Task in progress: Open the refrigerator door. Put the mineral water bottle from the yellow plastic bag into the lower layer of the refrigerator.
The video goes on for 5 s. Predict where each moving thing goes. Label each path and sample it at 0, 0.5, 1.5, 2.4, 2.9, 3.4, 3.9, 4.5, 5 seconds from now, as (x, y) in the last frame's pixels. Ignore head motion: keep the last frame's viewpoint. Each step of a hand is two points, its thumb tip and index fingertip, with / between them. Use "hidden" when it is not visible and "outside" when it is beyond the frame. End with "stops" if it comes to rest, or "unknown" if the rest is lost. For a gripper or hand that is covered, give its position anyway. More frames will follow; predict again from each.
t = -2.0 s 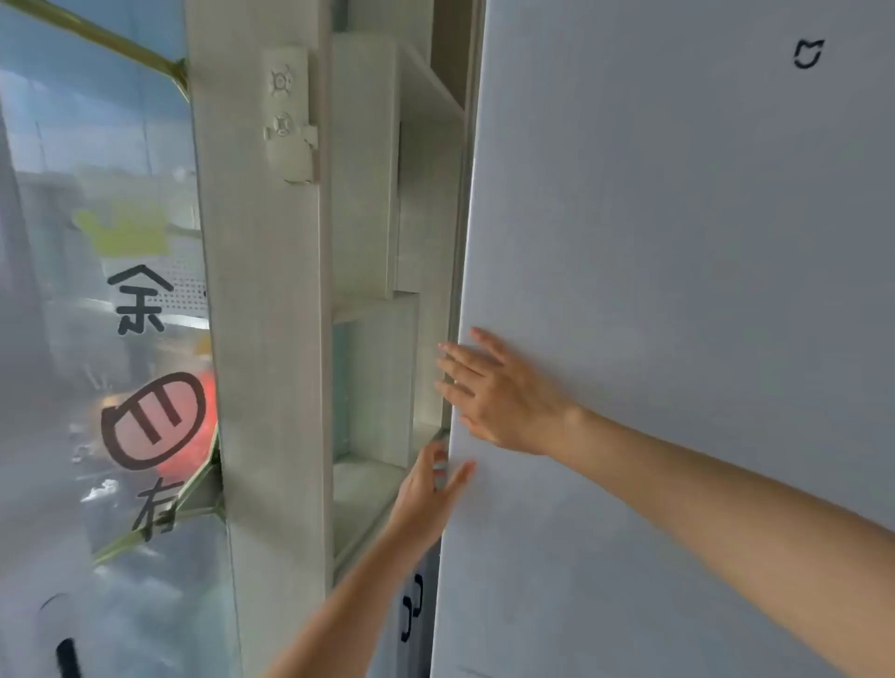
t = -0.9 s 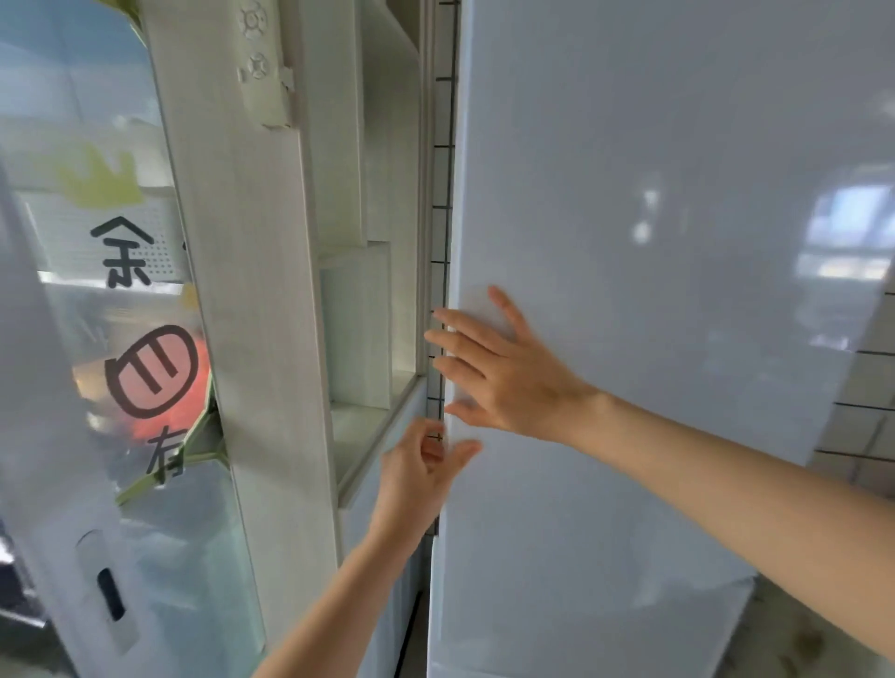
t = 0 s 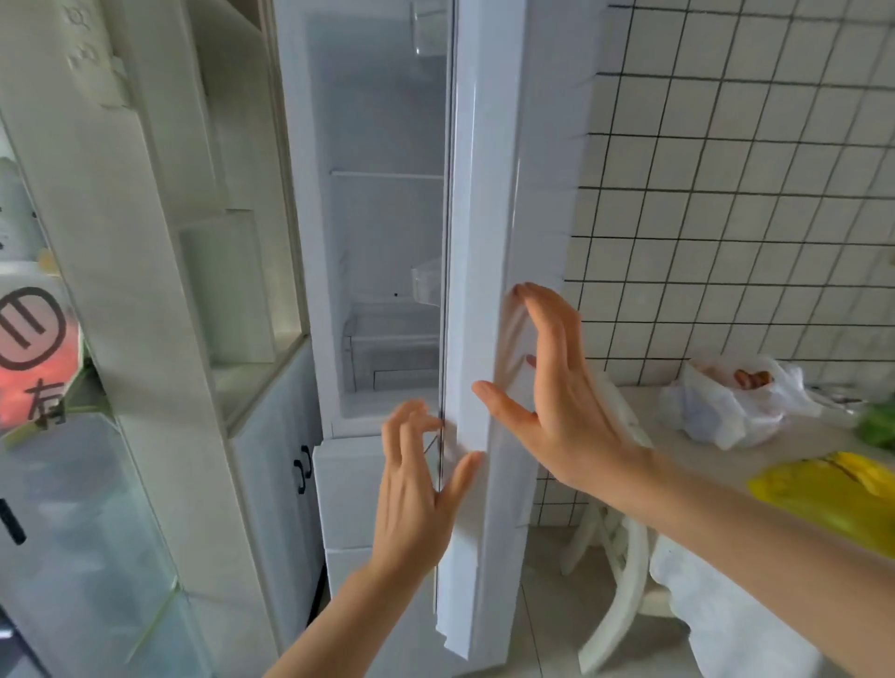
white refrigerator door: (506, 266) (739, 290) (838, 286) (560, 409) stops
yellow plastic bag: (832, 496) (832, 496) (832, 496) (832, 496) (832, 496) (884, 512) (883, 516) (885, 516) outside
left hand: (477, 450)/(449, 422) (753, 496)/(685, 425) outside outside outside outside (874, 533)/(849, 522) (852, 485)/(856, 473) (839, 480)/(812, 482)
right hand: (474, 380)/(518, 289) (759, 405)/(798, 326) outside outside outside outside outside outside/(889, 485) outside

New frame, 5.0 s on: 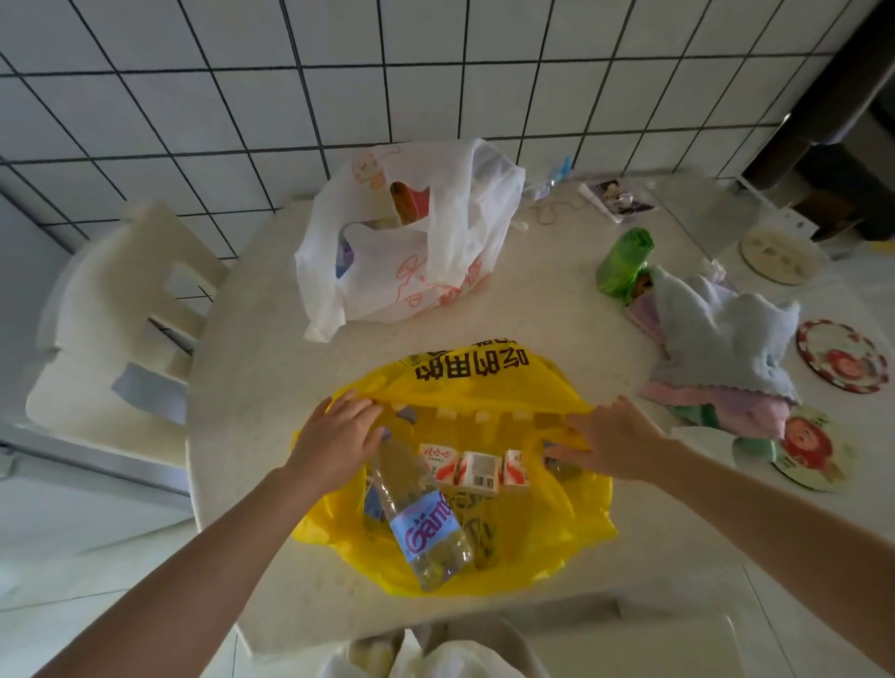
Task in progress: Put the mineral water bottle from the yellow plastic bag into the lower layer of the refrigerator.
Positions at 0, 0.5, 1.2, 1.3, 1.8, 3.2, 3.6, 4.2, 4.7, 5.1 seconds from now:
blue-label Ganten water bottle: (418, 514) (418, 514) (418, 514) (418, 514) (418, 514) (418, 522) (397, 541) outside outside hidden
red-label Wahaha water bottle: (517, 471) (517, 471) (517, 471) (517, 471) (517, 471) (519, 483) (497, 485) outside outside outside
left hand: (384, 430)/(374, 416) (347, 417)/(359, 377) (374, 400)/(393, 351) (368, 397)/(383, 351) (374, 417)/(372, 386) (446, 507)/(361, 479) (424, 535)/(368, 504) outside outside unknown
right hand: (547, 451)/(575, 438) (599, 384)/(617, 398) (531, 420)/(521, 365) (546, 403)/(542, 356) (535, 412)/(529, 395) (495, 508)/(524, 497) (482, 516)/(502, 464) outside outside outside

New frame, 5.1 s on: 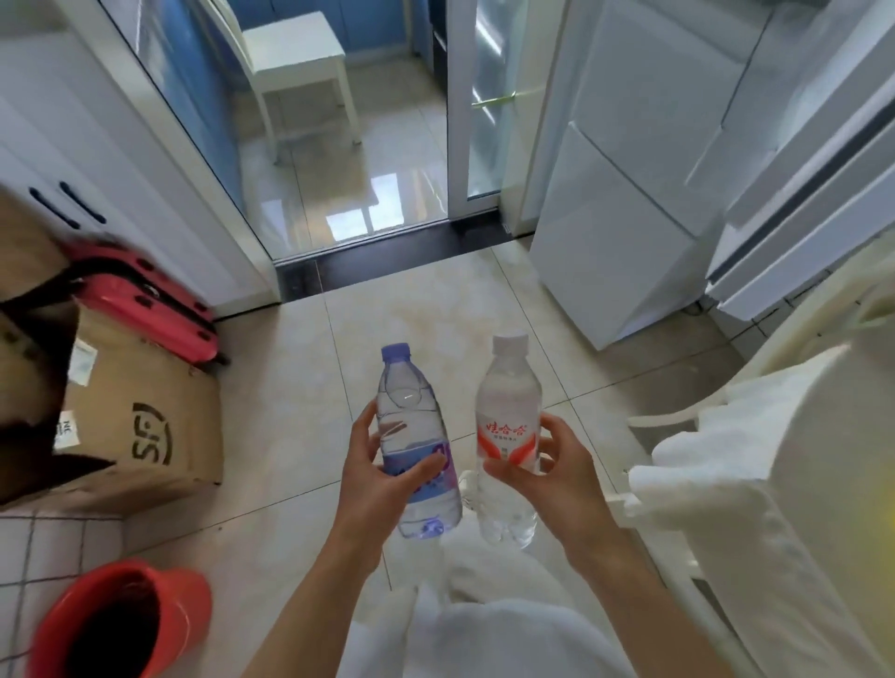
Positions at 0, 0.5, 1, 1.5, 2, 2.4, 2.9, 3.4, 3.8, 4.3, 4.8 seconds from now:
blue-label Ganten water bottle: (415, 443) (415, 269) (452, 105) outside outside outside outside outside outside outside outside
red-label Wahaha water bottle: (508, 440) (490, 243) (510, 88) outside outside outside outside outside outside outside outside
left hand: (445, 459)/(384, 400) (433, 273)/(389, 238) (462, 121)/(453, 76) (534, 7)/outside outside outside outside outside outside outside outside
right hand: (481, 460)/(519, 413) (470, 257)/(499, 239) (491, 109)/(517, 101) outside outside outside outside outside outside outside outside

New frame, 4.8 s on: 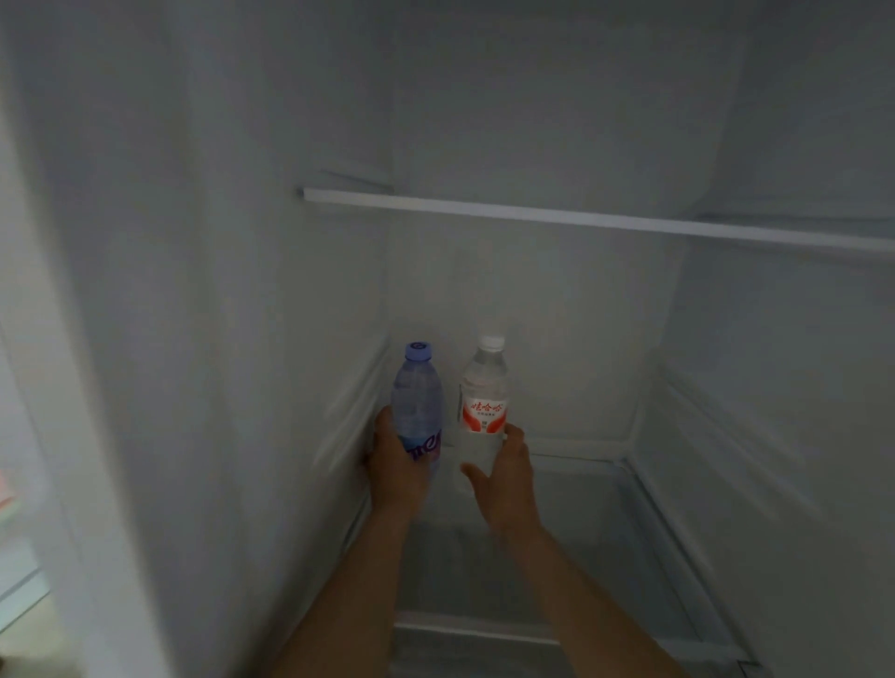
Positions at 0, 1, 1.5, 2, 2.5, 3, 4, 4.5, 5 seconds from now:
red-label Wahaha water bottle: (484, 410) (470, 391) (470, 391) (470, 391) hidden hidden hidden hidden hidden
left hand: (441, 440)/(404, 420) (425, 464)/(420, 444) outside/(459, 652) unknown
right hand: (465, 466)/(500, 427) (485, 462)/(506, 435) outside unknown

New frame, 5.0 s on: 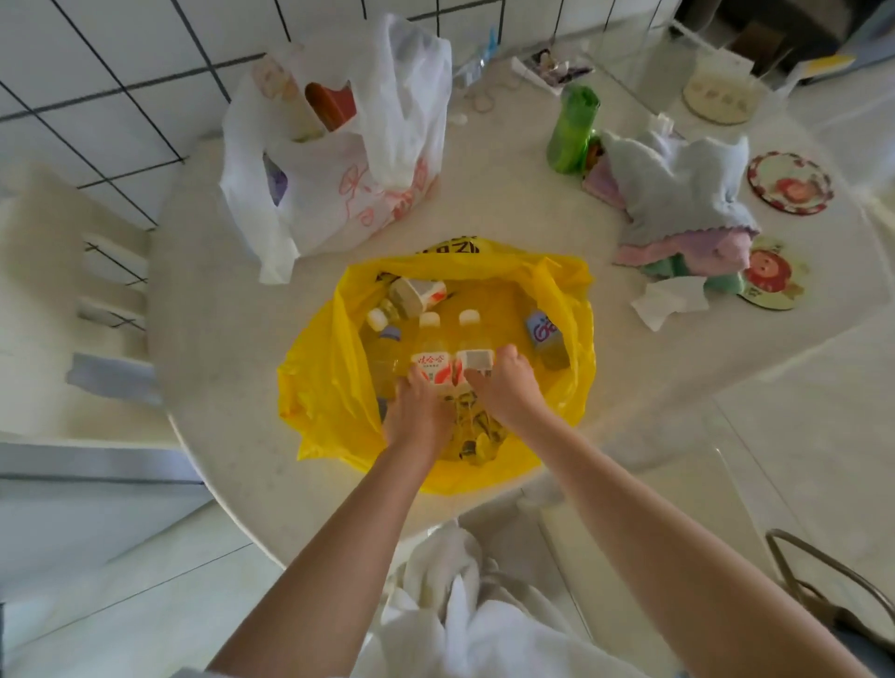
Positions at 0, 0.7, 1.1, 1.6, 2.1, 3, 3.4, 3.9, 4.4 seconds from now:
red-label Wahaha water bottle: (432, 370) (435, 371) (438, 370) (419, 366) (383, 582) outside outside outside outside
red-label Wahaha water bottle: (474, 370) (496, 373) (496, 369) (501, 358) (504, 528) outside outside outside outside
left hand: (451, 391)/(411, 367) (456, 387)/(417, 357) (458, 382)/(404, 342) (454, 366)/(394, 335) (441, 569)/(329, 554) outside outside outside outside
right hand: (469, 365)/(498, 354) (491, 366)/(510, 363) (471, 380)/(508, 360) (470, 382)/(514, 320) (475, 595)/(501, 465) outside outside outside unknown

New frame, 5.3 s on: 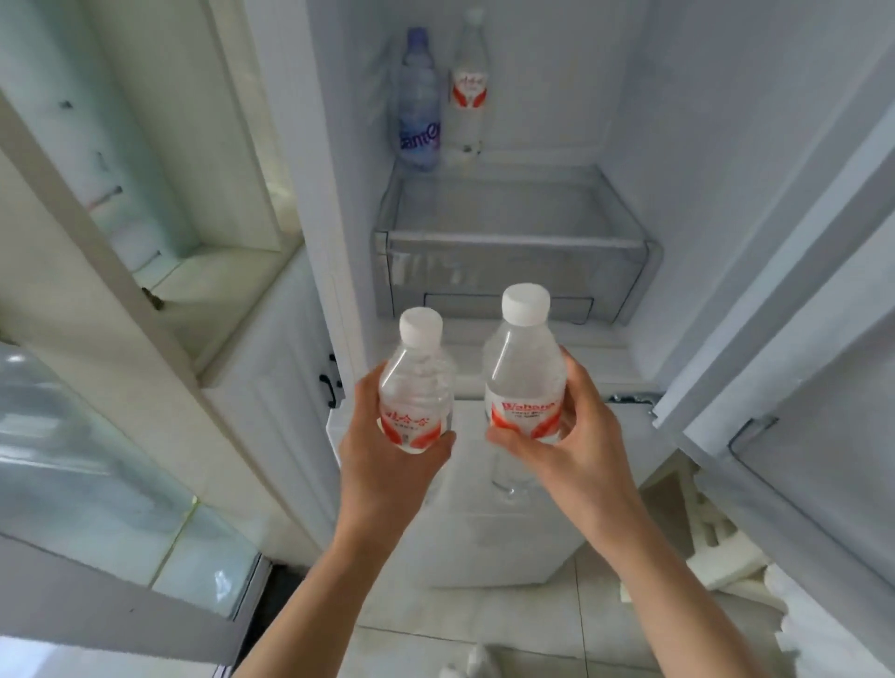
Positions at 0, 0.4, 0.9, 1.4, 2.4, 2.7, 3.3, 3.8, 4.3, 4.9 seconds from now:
red-label Wahaha water bottle: (415, 415) (461, 192) (493, 101) (495, 104) (513, 86) (512, 85) (511, 83) (511, 83) (511, 83) hidden
red-label Wahaha water bottle: (524, 398) (562, 169) (560, 101) (556, 114) (556, 93) (554, 89) (552, 86) (552, 86) (552, 86) hidden
left hand: (455, 440)/(404, 370) (488, 240)/(448, 185) (517, 133)/(477, 82) (520, 143)/(476, 86) (523, 160)/(486, 106) (526, 167)/(484, 114) (529, 169)/(487, 110) (510, 176)/(505, 155) (553, 424)/(562, 407) outside
right hand: (488, 435)/(531, 348) (525, 215)/(570, 150) (529, 131)/(568, 80) (524, 146)/(571, 97) (534, 160)/(566, 123) (534, 155)/(564, 119) (535, 153)/(562, 122) (549, 171)/(562, 157) (607, 447)/(625, 416) outside

